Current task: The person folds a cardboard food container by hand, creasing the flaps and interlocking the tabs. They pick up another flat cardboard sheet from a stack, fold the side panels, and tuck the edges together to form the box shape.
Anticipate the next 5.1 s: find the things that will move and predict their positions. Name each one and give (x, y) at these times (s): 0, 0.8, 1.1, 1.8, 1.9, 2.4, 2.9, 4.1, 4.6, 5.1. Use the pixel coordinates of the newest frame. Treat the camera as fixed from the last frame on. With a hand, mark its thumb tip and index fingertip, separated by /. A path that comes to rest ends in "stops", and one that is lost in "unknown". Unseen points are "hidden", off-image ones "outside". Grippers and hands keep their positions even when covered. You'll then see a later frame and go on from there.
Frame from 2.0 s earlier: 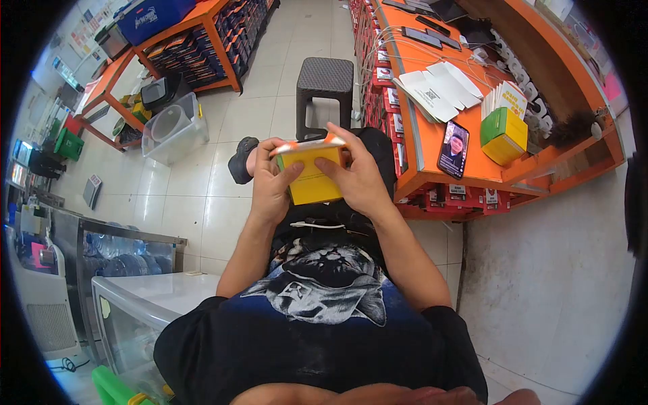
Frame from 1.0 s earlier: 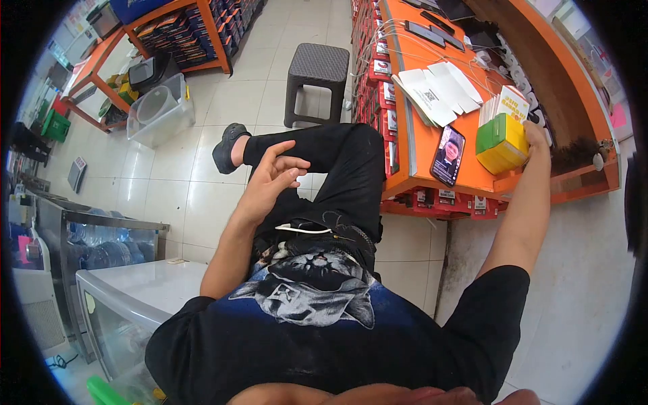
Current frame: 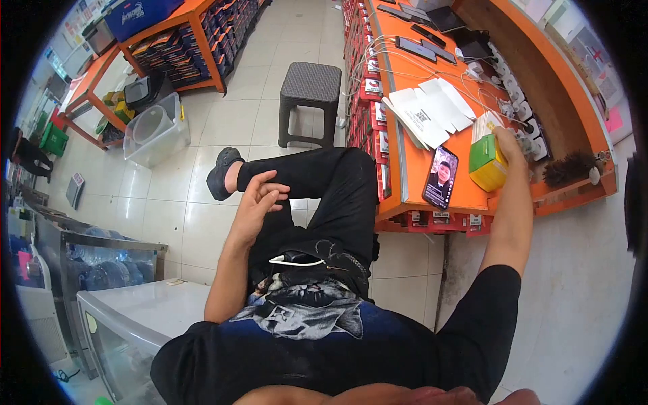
yellow and green folded cardboard box: (489, 162) (489, 176) stops
printed cardboard box sheet with white inside: (432, 109) (426, 111) (445, 76) (281, 120) (282, 117) (250, 112) (196, 172) (225, 144) (225, 146) (226, 152)
left hand: (277, 188)/(277, 172) (271, 185)/(274, 172) (269, 185)/(274, 171) (259, 175)/(259, 157) (261, 173)/(264, 157) (296, 199)/(288, 174) (276, 178)/(280, 174) (286, 183)/(289, 178) (283, 183)/(286, 179) (277, 186)/(278, 177)
right hand: (494, 128)/(489, 133) (425, 129)/(426, 131) (463, 92)/(465, 86) (314, 173)/(308, 158) (312, 175)/(306, 167) (307, 176)/(302, 170) (301, 182)/(299, 172) (304, 180)/(301, 176) (298, 185)/(296, 183) (293, 193)/(293, 187)

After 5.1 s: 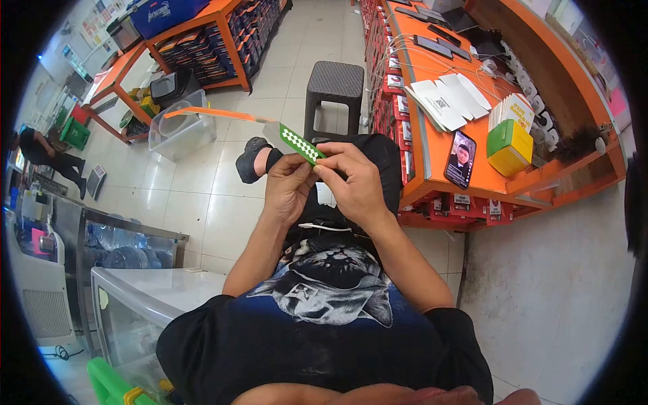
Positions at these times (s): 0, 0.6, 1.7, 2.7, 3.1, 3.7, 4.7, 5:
printed cardboard box sheet with white inside: (258, 124) (258, 128) (261, 133) (335, 140) (335, 154) (333, 124) (310, 166) (319, 171)
left hand: (305, 161)/(307, 153) (307, 159)/(309, 152) (310, 161)/(309, 144) (312, 183)/(320, 173) (307, 193)/(320, 181) (320, 185)/(326, 162) (316, 174)/(320, 160) (324, 185)/(324, 177)
right hand: (321, 166)/(322, 160) (326, 164)/(325, 159) (323, 166)/(326, 158) (341, 148)/(358, 124) (351, 145)/(359, 135) (352, 148)/(350, 145) (326, 169)/(328, 168) (335, 165)/(335, 165)

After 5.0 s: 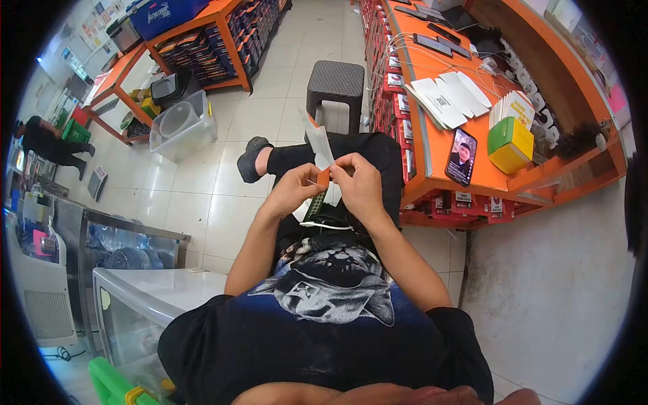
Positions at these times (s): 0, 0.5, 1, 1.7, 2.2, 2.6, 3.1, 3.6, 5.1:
printed cardboard box sheet with white inside: (320, 170) (308, 161) (311, 160) (311, 162) (312, 162) (311, 164) (309, 164) (312, 177) (303, 179)
left hand: (325, 185)/(326, 177) (312, 163)/(316, 161) (309, 157)/(314, 158) (314, 161)/(317, 165) (314, 161)/(316, 164) (310, 163)/(311, 160) (308, 163)/(309, 159) (311, 165)/(314, 151) (296, 161)/(301, 151)
right hand: (336, 164)/(336, 164) (323, 165)/(326, 161) (323, 162)/(324, 160) (324, 162)/(325, 161) (325, 160)/(327, 160) (321, 165)/(323, 161) (322, 167)/(323, 163) (354, 165)/(357, 156) (468, 170)/(475, 161)

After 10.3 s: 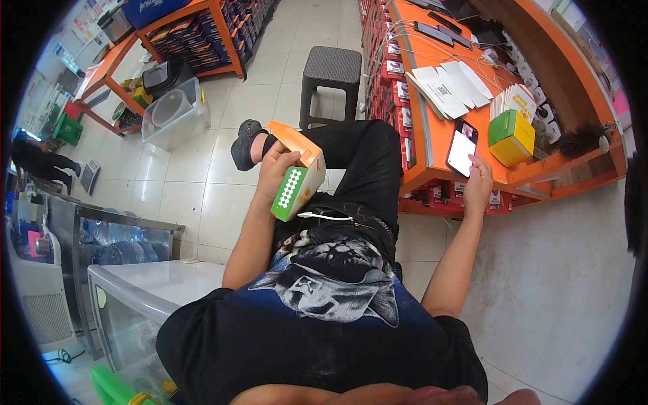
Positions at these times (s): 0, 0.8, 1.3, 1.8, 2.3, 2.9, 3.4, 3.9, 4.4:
printed cardboard box sheet with white inside: (305, 168) (305, 169) (305, 168) (302, 166) (306, 146) (315, 155) (324, 150) (298, 150) (303, 142)
left hand: (294, 151)/(301, 138) (295, 151)/(302, 139) (295, 152)/(302, 138) (296, 147)/(298, 131) (313, 145)/(310, 123) (314, 149)/(307, 122) (321, 159)/(322, 135) (286, 129)/(284, 123) (306, 142)/(303, 138)
right hand: (474, 167)/(469, 155) (472, 165)/(472, 153) (473, 166)/(468, 155) (483, 158)/(487, 149) (322, 151)/(325, 137) (354, 149)/(357, 127) (319, 151)/(327, 114) (318, 154)/(316, 128) (323, 144)/(327, 132)

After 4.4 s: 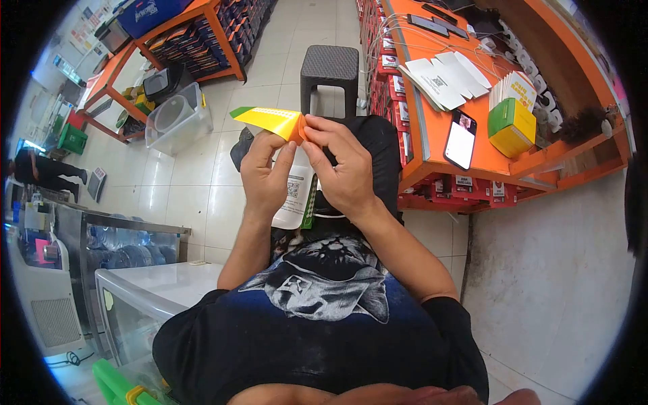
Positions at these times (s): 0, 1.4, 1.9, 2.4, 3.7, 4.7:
printed cardboard box sheet with white inside: (289, 142) (279, 140) (279, 138) (282, 126) (334, 114) (269, 155)
left hand: (293, 141)/(290, 138) (280, 142)/(277, 130) (296, 150)/(284, 128) (276, 143)/(268, 132) (299, 164)/(300, 161) (326, 167)/(318, 149)
right hand: (308, 143)/(311, 130) (297, 150)/(298, 139) (300, 153)/(305, 144) (467, 150)/(477, 145) (469, 144)/(471, 138) (336, 141)/(332, 133)

